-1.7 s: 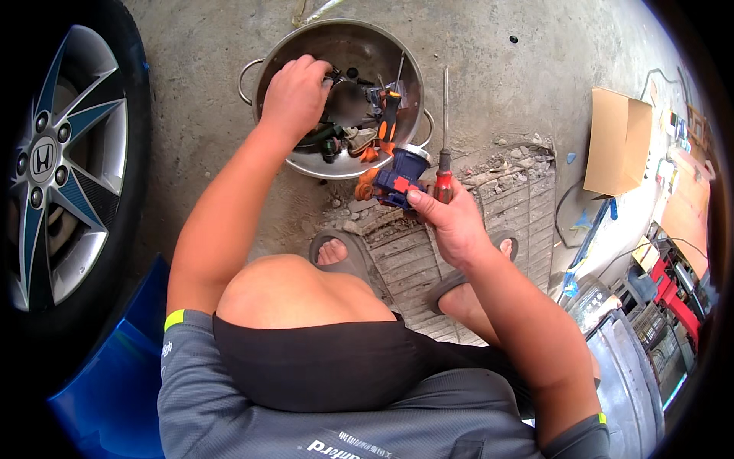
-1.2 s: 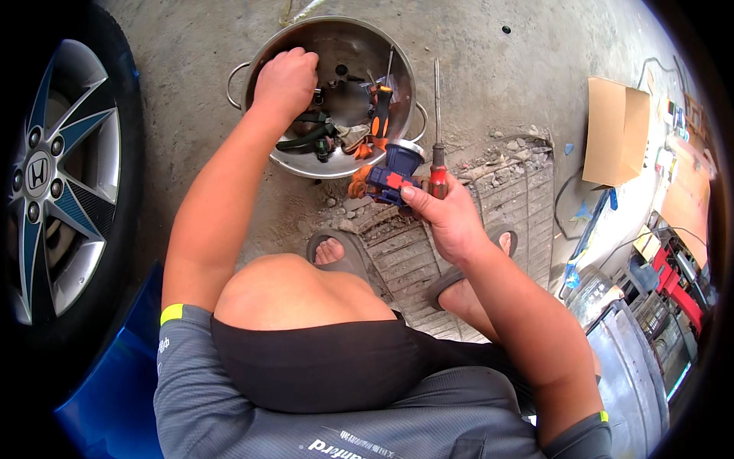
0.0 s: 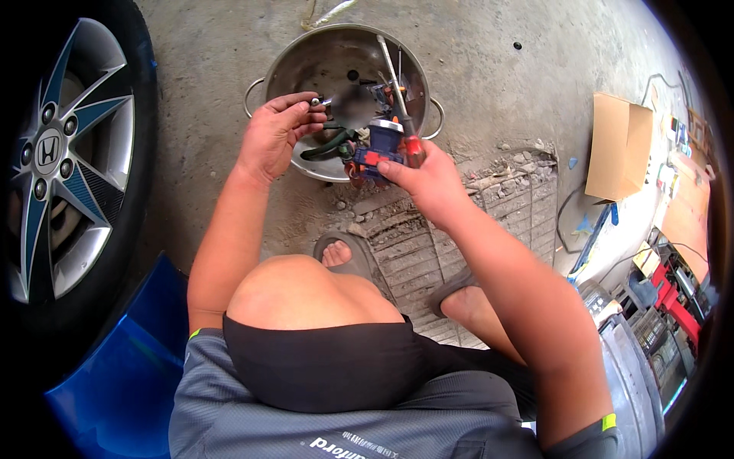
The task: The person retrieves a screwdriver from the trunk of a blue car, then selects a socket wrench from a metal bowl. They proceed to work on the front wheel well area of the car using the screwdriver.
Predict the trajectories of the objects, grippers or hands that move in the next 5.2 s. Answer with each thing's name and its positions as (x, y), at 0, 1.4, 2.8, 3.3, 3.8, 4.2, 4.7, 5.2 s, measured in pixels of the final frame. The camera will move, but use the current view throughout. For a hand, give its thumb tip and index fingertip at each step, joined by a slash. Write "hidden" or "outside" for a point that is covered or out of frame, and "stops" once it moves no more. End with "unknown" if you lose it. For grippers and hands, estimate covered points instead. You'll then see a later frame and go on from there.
long red-handled screwdriver: (406, 119) (401, 113) (466, 126) (488, 135) (496, 144) stops
blue headlamp with orange strap: (377, 150) (363, 114) (417, 150) (434, 158) (443, 166) stops
green-handled pliers: (329, 146) hidden (354, 140) (329, 84) stops
small dark green part: (346, 150) (346, 150) (346, 150) (346, 150) (356, 135) (341, 151) stops
left hand: (305, 103)/(314, 97) (337, 129)/(341, 117) (346, 151)/(341, 138) (326, 105)/(313, 92) (365, 134)/(358, 126) (358, 113)/(356, 105) (351, 110)/(357, 102) (406, 108)/(383, 102)
right hand: (380, 166)/(395, 154) (395, 156)/(410, 149) (430, 162)/(446, 156) (446, 169)/(463, 163) (454, 175)/(470, 169) stops

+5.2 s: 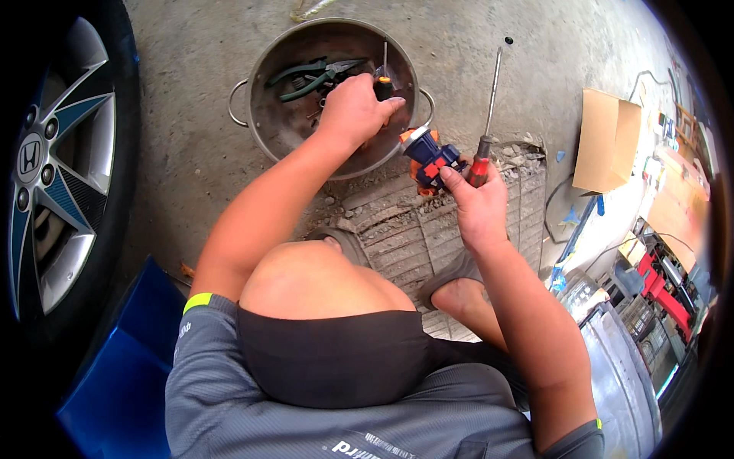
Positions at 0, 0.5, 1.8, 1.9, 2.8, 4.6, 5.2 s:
long red-handled screwdriver: (485, 138) (485, 145) (482, 145) (481, 145) (475, 145) (474, 137) (470, 138)
blue headlamp with orange strap: (430, 158) (433, 163) (429, 171) (427, 170) (418, 169) (418, 160) (417, 162)
orange and black screwdriver: (384, 83) (343, 73) (356, 86) stops
small dark green part: (332, 146) (332, 146) (324, 161) (325, 150) hidden hidden hidden
left hand: (396, 101)/(372, 95) (335, 80)/(322, 77) (319, 152)/(321, 146) (314, 144)/(316, 140) (326, 140)/(325, 135) (319, 131)/(319, 129) (324, 127)/(320, 120)
right hand: (444, 170)/(458, 165) (444, 175)/(459, 170) (441, 180)/(457, 173) (440, 179)/(456, 172) (434, 178)/(448, 176) (432, 171)/(446, 167) (430, 174)/(444, 167)

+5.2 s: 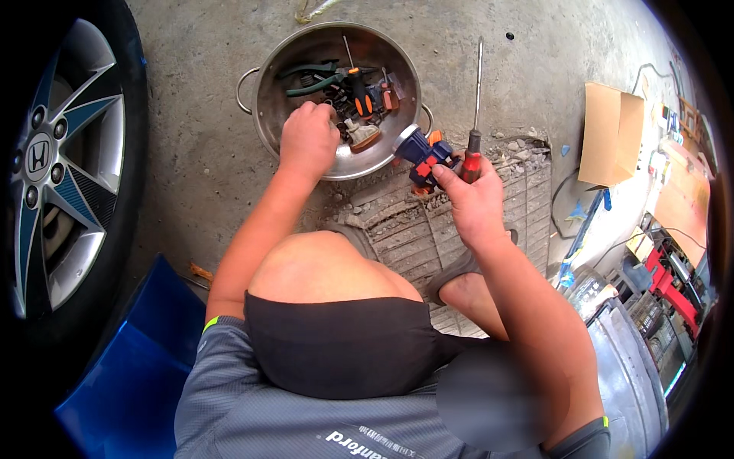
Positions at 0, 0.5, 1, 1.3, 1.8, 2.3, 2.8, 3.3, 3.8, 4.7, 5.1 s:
long red-handled screwdriver: (475, 132) (406, 100) (393, 95) (415, 88) (494, 76) hidden outside outside outside (118, 449) (77, 411)
blue headlamp with orange strap: (423, 156) (382, 134) (374, 130) (376, 132) (364, 295) hidden hidden hidden hidden hidden hidden
left hand: (331, 124)/(327, 118) (329, 100)/(321, 89) (337, 80)/(328, 78) (322, 84)/(317, 87) (453, 163)/(450, 179) unknown
right hand: (436, 168)/(450, 161) (394, 147)/(414, 140) (393, 136)/(412, 131) (400, 133)/(414, 130) (451, 176)/(456, 144) outside outside outside outside (127, 453)/(124, 452) (81, 414)/(79, 412)

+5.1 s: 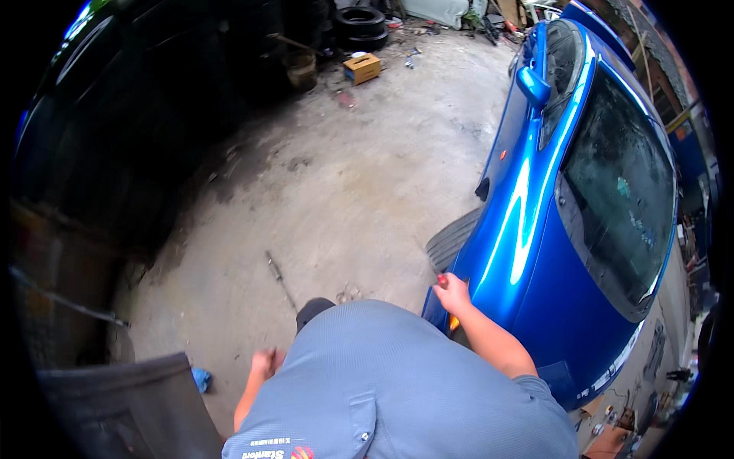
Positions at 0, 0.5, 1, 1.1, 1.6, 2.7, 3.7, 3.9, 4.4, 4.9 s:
long red-handled screwdriver: (439, 277) (425, 173) (457, 101) (452, 75) (476, 77) (495, 37) (501, 44) (498, 43) (507, 46) (504, 45)
left hand: (274, 353)/(274, 356) (278, 137)/(280, 141) (345, 62)/(349, 62) (343, 74)/(344, 75) (402, 20)/(400, 20) (449, 8)/(446, 8) (500, 45)/(499, 45) (497, 50)/(496, 51) (501, 50)/(502, 51) (505, 43)/(505, 45)
right hand: (436, 287)/(444, 283) (422, 184)/(428, 188) (454, 107)/(457, 110) (450, 80)/(454, 83) (470, 77)/(473, 81) (491, 35)/(493, 37) (499, 44)/(500, 46) (497, 44)/(498, 45) (505, 47)/(506, 48) (513, 47)/(516, 50)

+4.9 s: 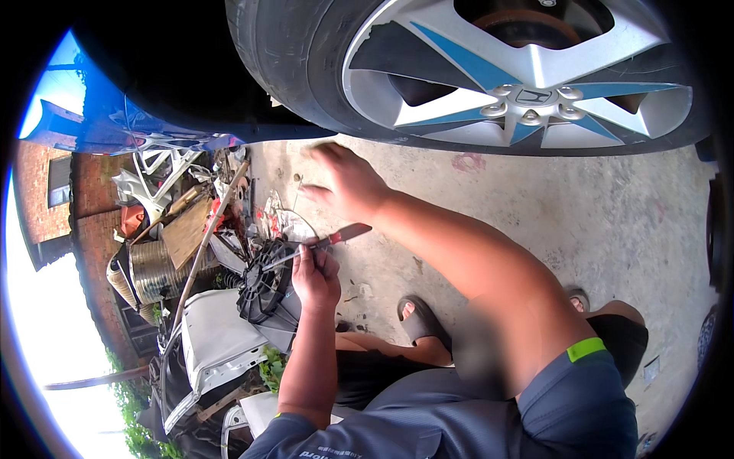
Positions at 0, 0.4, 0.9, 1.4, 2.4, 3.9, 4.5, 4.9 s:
long red-handled screwdriver: (319, 244) (320, 284) (321, 280) (334, 267) (342, 283) (315, 189) (332, 162) (338, 170)
small screw: hidden hidden hidden hidden hidden (329, 223) (277, 187) (218, 147)
left hand: (302, 247)/(315, 242) (306, 283)/(318, 280) (309, 280)/(321, 277) (325, 265)/(337, 263) (329, 280)/(341, 279) (318, 228)/(326, 212) (232, 168)/(259, 156) (193, 150)/(223, 134)
right hand: (305, 194)/(310, 156) (250, 150)/(256, 116) (248, 149)/(255, 119) (242, 156)/(252, 122) (235, 151)/(252, 116) (344, 207)/(346, 191) (362, 187)/(364, 176) (374, 194)/(374, 179)

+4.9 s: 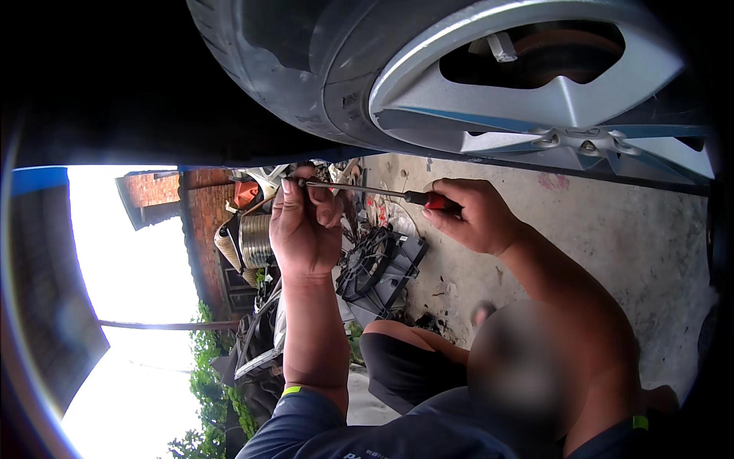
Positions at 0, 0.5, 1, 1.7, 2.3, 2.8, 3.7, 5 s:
long red-handled screwdriver: (404, 195) (402, 182) (352, 170) (337, 166) (342, 165) (330, 169) (337, 164) (376, 254)
small screw: (302, 182) (301, 180) (248, 158) (242, 156) hidden hidden hidden hidden
left hand: (283, 185)/(304, 173) (285, 181)/(308, 169) (265, 164)/(286, 142) (255, 161)/(276, 144) (256, 155)/(277, 150) (259, 155)/(282, 148) (263, 151)/(287, 146) (340, 248)/(351, 254)
right hand: (432, 218)/(436, 203) (432, 198)/(437, 179) (380, 193)/(386, 175) (361, 186)/(363, 166) (400, 157)/(386, 170) (384, 163)/(373, 170) (380, 173)/(373, 166) (254, 149)/(259, 147)

